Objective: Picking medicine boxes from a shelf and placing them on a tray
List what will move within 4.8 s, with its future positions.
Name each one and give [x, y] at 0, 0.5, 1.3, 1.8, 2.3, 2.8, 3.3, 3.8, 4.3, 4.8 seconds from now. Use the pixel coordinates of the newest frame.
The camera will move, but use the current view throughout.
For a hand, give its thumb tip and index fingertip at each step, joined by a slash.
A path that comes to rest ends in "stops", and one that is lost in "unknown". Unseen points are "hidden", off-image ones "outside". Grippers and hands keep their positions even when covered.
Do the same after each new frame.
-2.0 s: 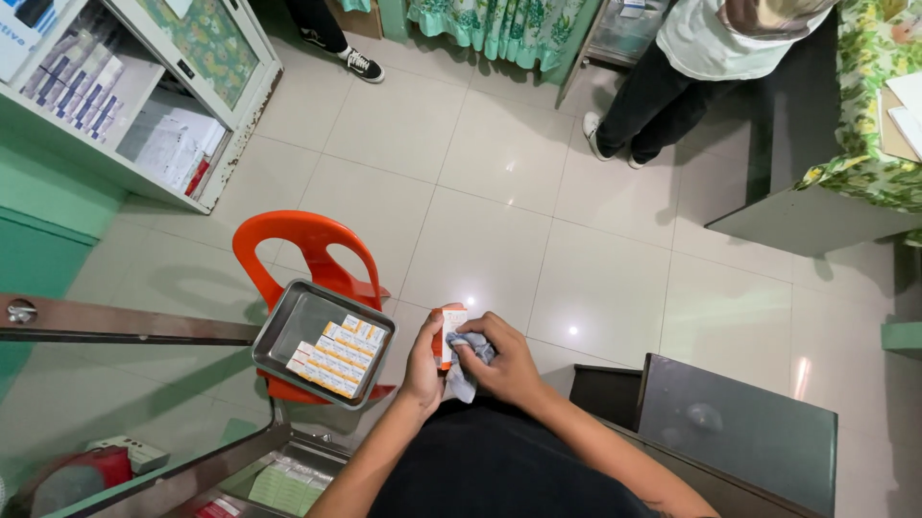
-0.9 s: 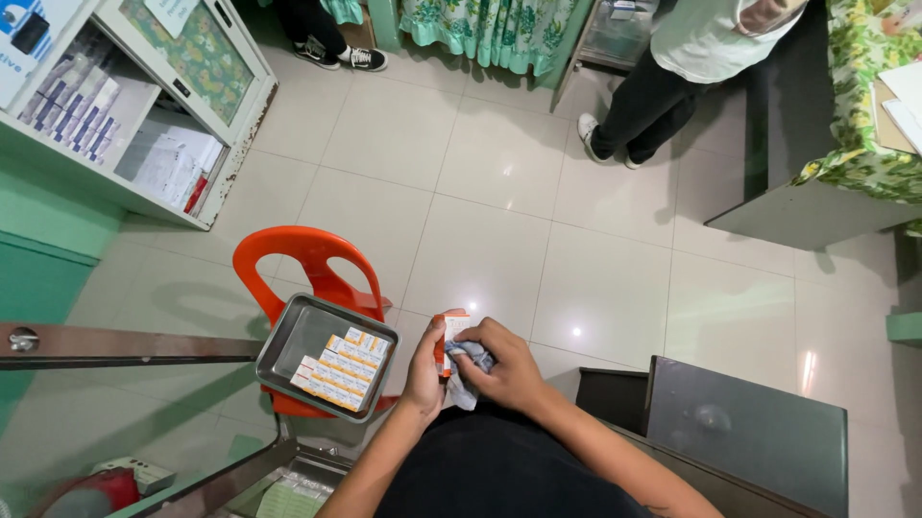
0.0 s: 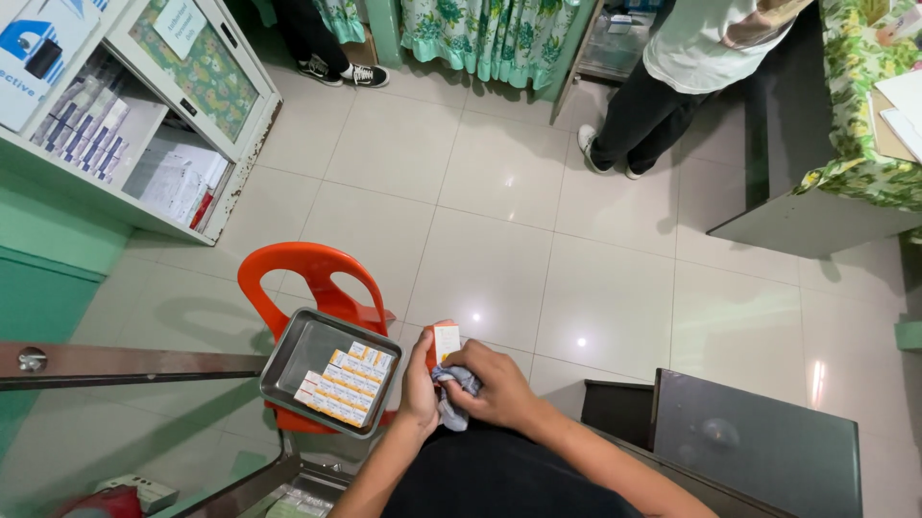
orange and white medicine box: [444, 350] [442, 356] [446, 358] [450, 367] [456, 369] [457, 369] [457, 363] stops
blue-grey wiping cloth: [457, 394] [459, 395] [463, 392] [476, 375] [481, 377] [482, 384] [479, 388] [483, 383] stops
left hand: [428, 333]/[451, 323] [426, 339]/[450, 327] [428, 342]/[451, 330] [436, 347]/[459, 334] [443, 350]/[462, 336] [446, 349]/[463, 338] [446, 344]/[464, 335] [444, 343]/[464, 329] stops
right hand: [449, 377]/[445, 362] [451, 377]/[450, 362] [452, 376]/[451, 363] [464, 362]/[463, 350] [470, 363]/[470, 353] [471, 367]/[471, 357] [467, 374]/[465, 361] [471, 366]/[471, 355] stops

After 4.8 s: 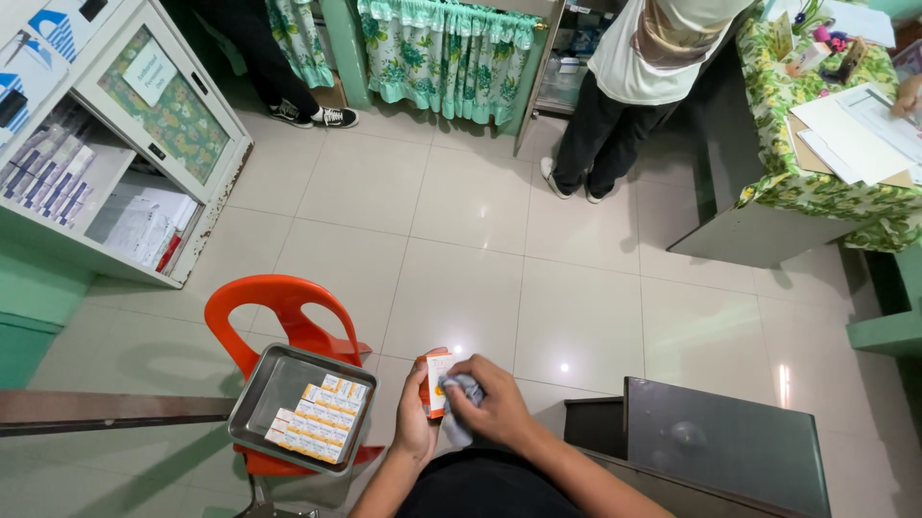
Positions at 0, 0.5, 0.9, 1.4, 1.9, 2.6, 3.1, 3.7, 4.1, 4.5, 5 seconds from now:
orange and white medicine box: [438, 384] [436, 383] [437, 384] [440, 385] [437, 383] [425, 387] [416, 393] [410, 399] [416, 402] [405, 405] [377, 419]
blue-grey wiping cloth: [461, 403] [458, 402] [464, 392] [469, 390] [468, 386] [445, 409] [438, 409] [425, 428] [439, 393] [426, 399] [397, 419]
left hand: [423, 366]/[443, 352] [423, 366]/[440, 352] [427, 364]/[447, 351] [426, 365]/[449, 349] [421, 364]/[445, 349] [412, 370]/[431, 356] [401, 377]/[422, 362] [393, 387]/[411, 379] [402, 377]/[419, 363] [392, 381]/[409, 370] [361, 396]/[372, 387]
right hand: [450, 387]/[449, 375] [448, 387]/[446, 376] [452, 378]/[451, 366] [459, 376]/[458, 364] [458, 371]/[458, 360] [435, 395]/[432, 382] [424, 394]/[423, 385] [411, 411]/[407, 401] [426, 378]/[421, 369] [412, 387]/[408, 378] [384, 407]/[380, 395]

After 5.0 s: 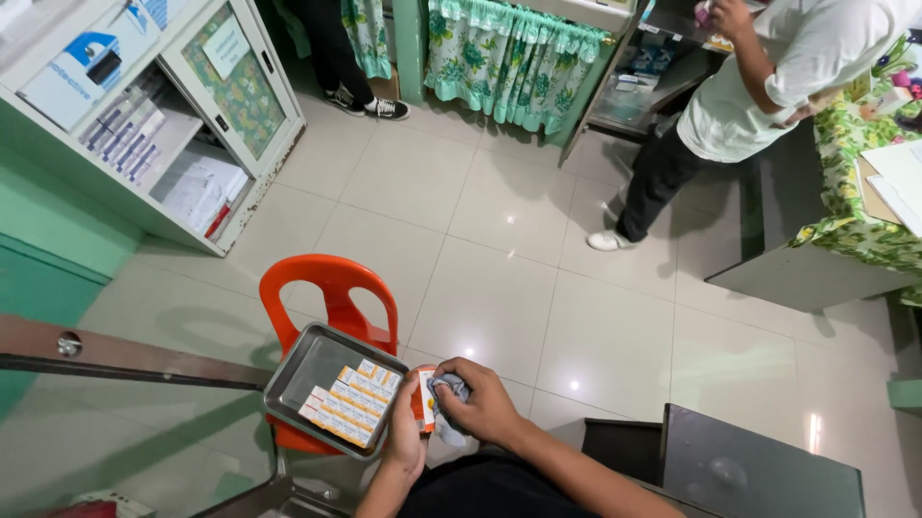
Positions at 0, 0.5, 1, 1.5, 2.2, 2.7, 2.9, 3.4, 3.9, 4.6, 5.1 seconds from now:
orange and white medicine box: [425, 400] [408, 397] [410, 399] [411, 408] [419, 407] [399, 359] [390, 341] [395, 332] [367, 359] [363, 371] [360, 380]
blue-grey wiping cloth: [451, 401] [430, 410] [424, 433] [429, 431] [435, 419] [418, 369] [417, 369] [425, 365] [402, 384] [372, 367] [370, 376]
left hand: [412, 375]/[422, 367] [397, 374]/[415, 365] [401, 378]/[418, 369] [405, 385]/[418, 374] [415, 384]/[427, 372] [392, 346]/[410, 337] [376, 331]/[396, 317] [369, 326]/[384, 312] [345, 351]/[355, 340] [351, 357]/[364, 351] [331, 358]/[354, 349]
right hand: [440, 388]/[436, 376] [423, 397]/[416, 379] [422, 413]/[414, 397] [425, 413]/[421, 397] [434, 398]/[426, 379] [409, 349]/[402, 340] [406, 358]/[398, 346] [408, 361]/[402, 351] [385, 373]/[381, 362] [362, 358]/[359, 352] [353, 372]/[352, 362]

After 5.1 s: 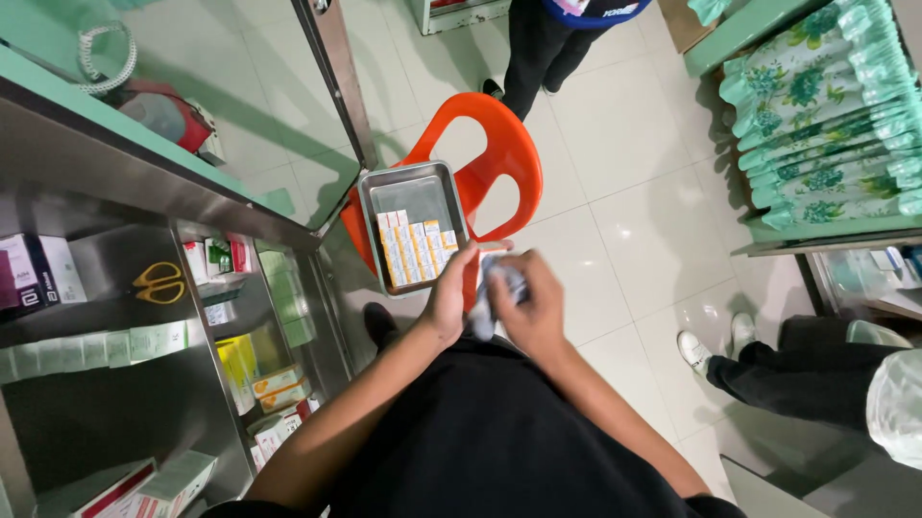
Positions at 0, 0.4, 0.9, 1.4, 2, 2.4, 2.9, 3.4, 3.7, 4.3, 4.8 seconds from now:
orange and white medicine box: [478, 276] [477, 276] [478, 268] [479, 264] [480, 275] [478, 277] [480, 282] [480, 274] [470, 269] [468, 269] [444, 270]
blue-grey wiping cloth: [497, 291] [500, 291] [489, 302] [482, 310] [502, 290] [499, 293] [511, 284] [496, 294] [492, 292] [498, 275] [463, 280]
left hand: [482, 238]/[498, 247] [478, 233]/[493, 245] [469, 227]/[492, 236] [467, 230]/[493, 236] [477, 233]/[500, 239] [479, 238]/[504, 246] [486, 235]/[504, 241] [479, 230]/[500, 234] [472, 233]/[481, 237] [463, 239]/[476, 229] [445, 233]/[466, 226]
right hand: [490, 273]/[496, 264] [494, 270]/[499, 261] [483, 283]/[489, 270] [472, 294]/[478, 284] [494, 272]/[497, 262] [490, 277]/[495, 266] [500, 266]/[501, 256] [488, 278]/[492, 267] [483, 279]/[484, 266] [500, 254]/[495, 245] [463, 261]/[459, 251]

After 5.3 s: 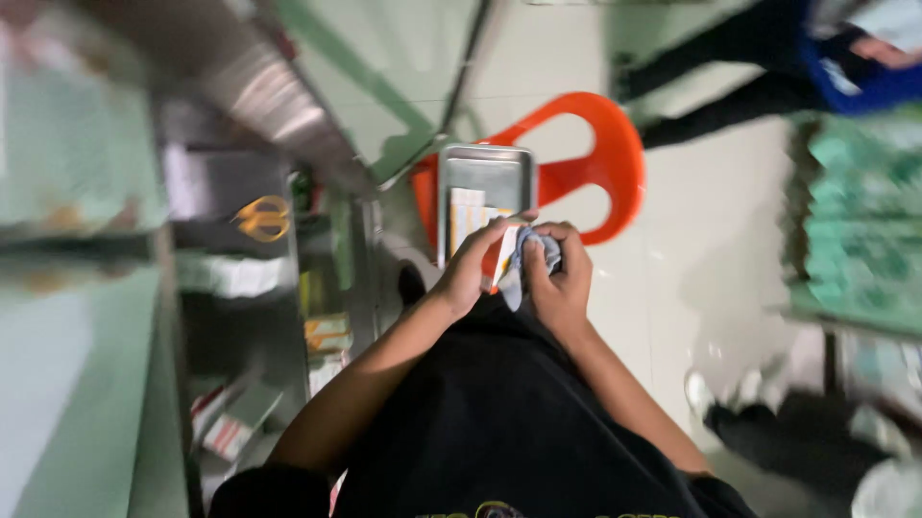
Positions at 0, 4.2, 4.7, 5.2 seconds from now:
blue-grey wiping cloth: [530, 260] hidden hidden [450, 222]

